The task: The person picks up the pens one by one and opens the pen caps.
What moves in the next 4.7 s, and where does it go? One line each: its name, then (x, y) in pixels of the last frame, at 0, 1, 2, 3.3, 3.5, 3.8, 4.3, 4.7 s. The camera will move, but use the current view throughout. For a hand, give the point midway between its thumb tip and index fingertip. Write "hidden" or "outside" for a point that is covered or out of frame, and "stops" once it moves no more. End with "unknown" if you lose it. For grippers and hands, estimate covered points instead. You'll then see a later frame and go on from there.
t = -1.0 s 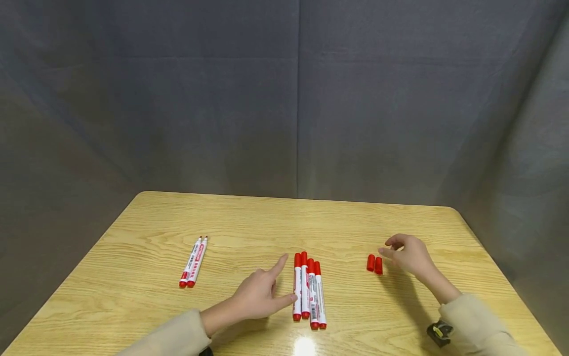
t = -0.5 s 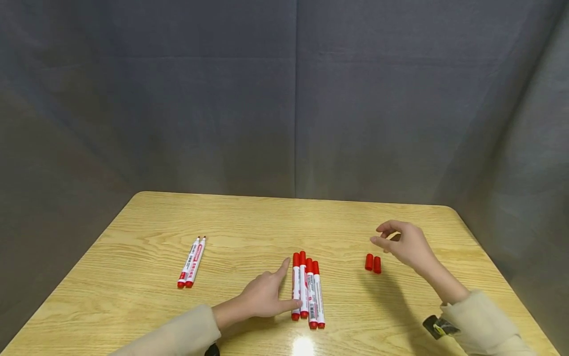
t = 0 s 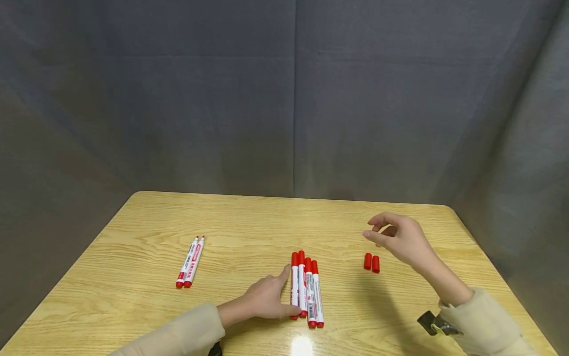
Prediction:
white and red marker pen: (294, 288) (287, 277) (295, 266) (301, 268) (301, 268) (301, 263) (282, 261) (267, 260)
red pen cap: (294, 258) (295, 253) (305, 233) (316, 235) (317, 235) (318, 232) (346, 221) (369, 212)
left hand: (296, 279) (288, 274) (296, 262) (304, 262) stops
right hand: (362, 228) (346, 229) (323, 230) (311, 228) stops

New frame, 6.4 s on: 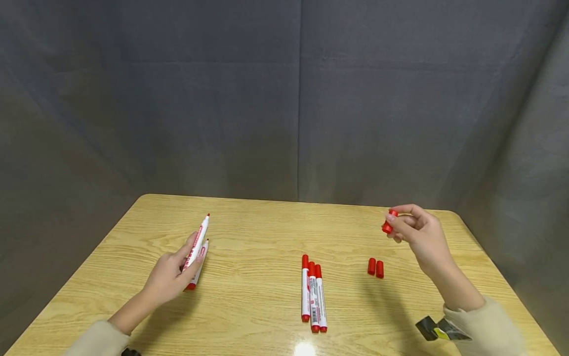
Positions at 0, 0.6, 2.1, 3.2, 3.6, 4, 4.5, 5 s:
white and red marker pen: hidden (184, 243) (192, 252) (197, 257) (202, 259) (201, 260) stops
red pen cap: hidden (394, 229) (394, 249) (398, 251) (399, 252) (400, 253) (399, 255) (398, 259)

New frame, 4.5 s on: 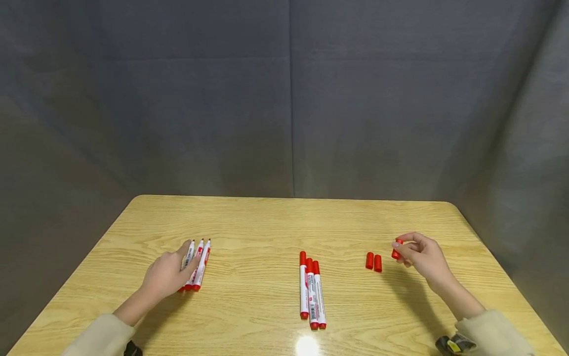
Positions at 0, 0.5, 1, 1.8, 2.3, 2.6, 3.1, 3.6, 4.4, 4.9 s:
red pen cap: (397, 249) (396, 253) (394, 258) (393, 260) (391, 263) (390, 263) (387, 265) stops
white and red marker pen: (303, 288) (303, 288) (303, 288) (303, 288) (303, 288) (303, 288) (303, 288) (304, 287) (300, 280) (301, 276)
left hand: (201, 245) (205, 241) (219, 239) (252, 248) (275, 258) (285, 263) (297, 272) (302, 275) (300, 277) (302, 271)
right hand: (389, 238) (387, 242) (385, 247) (383, 251) (383, 253) (382, 253) (381, 255) (383, 245) (368, 232) (355, 235)

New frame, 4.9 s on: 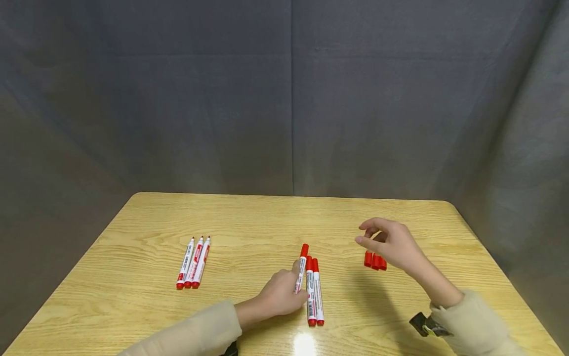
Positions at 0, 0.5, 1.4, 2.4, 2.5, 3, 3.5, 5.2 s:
white and red marker pen: (300, 274) (304, 270) (310, 267) (313, 265) (313, 265) (311, 262) (309, 259) hidden
red pen cap: (305, 250) (309, 244) (318, 238) (325, 234) (326, 235) (326, 234) (325, 231) hidden
left hand: (301, 268) (304, 266) (310, 262) (315, 259) (314, 259) stops
right hand: (354, 233) (343, 234) (324, 230) (321, 229) (322, 229) (323, 227) (323, 222) unknown

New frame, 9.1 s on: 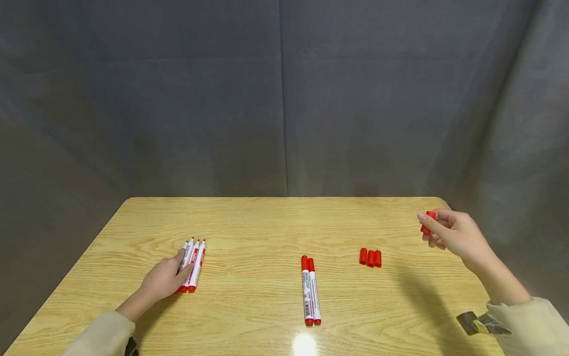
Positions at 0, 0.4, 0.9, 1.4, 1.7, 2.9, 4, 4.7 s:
red pen cap: (428, 222) (423, 230) (409, 242) (398, 251) (397, 254) (389, 260) stops
white marker pen with red cap: (314, 291) (314, 291) (314, 291) (314, 291) (314, 291) (314, 291) (317, 289) (327, 290)
left hand: (195, 252) (196, 254) (200, 246) (216, 244) (229, 245) (299, 281) (311, 288) (307, 280)
right hand: (413, 221) (409, 228) (398, 239) (388, 248) (387, 250) (380, 256) (378, 238) (371, 230)

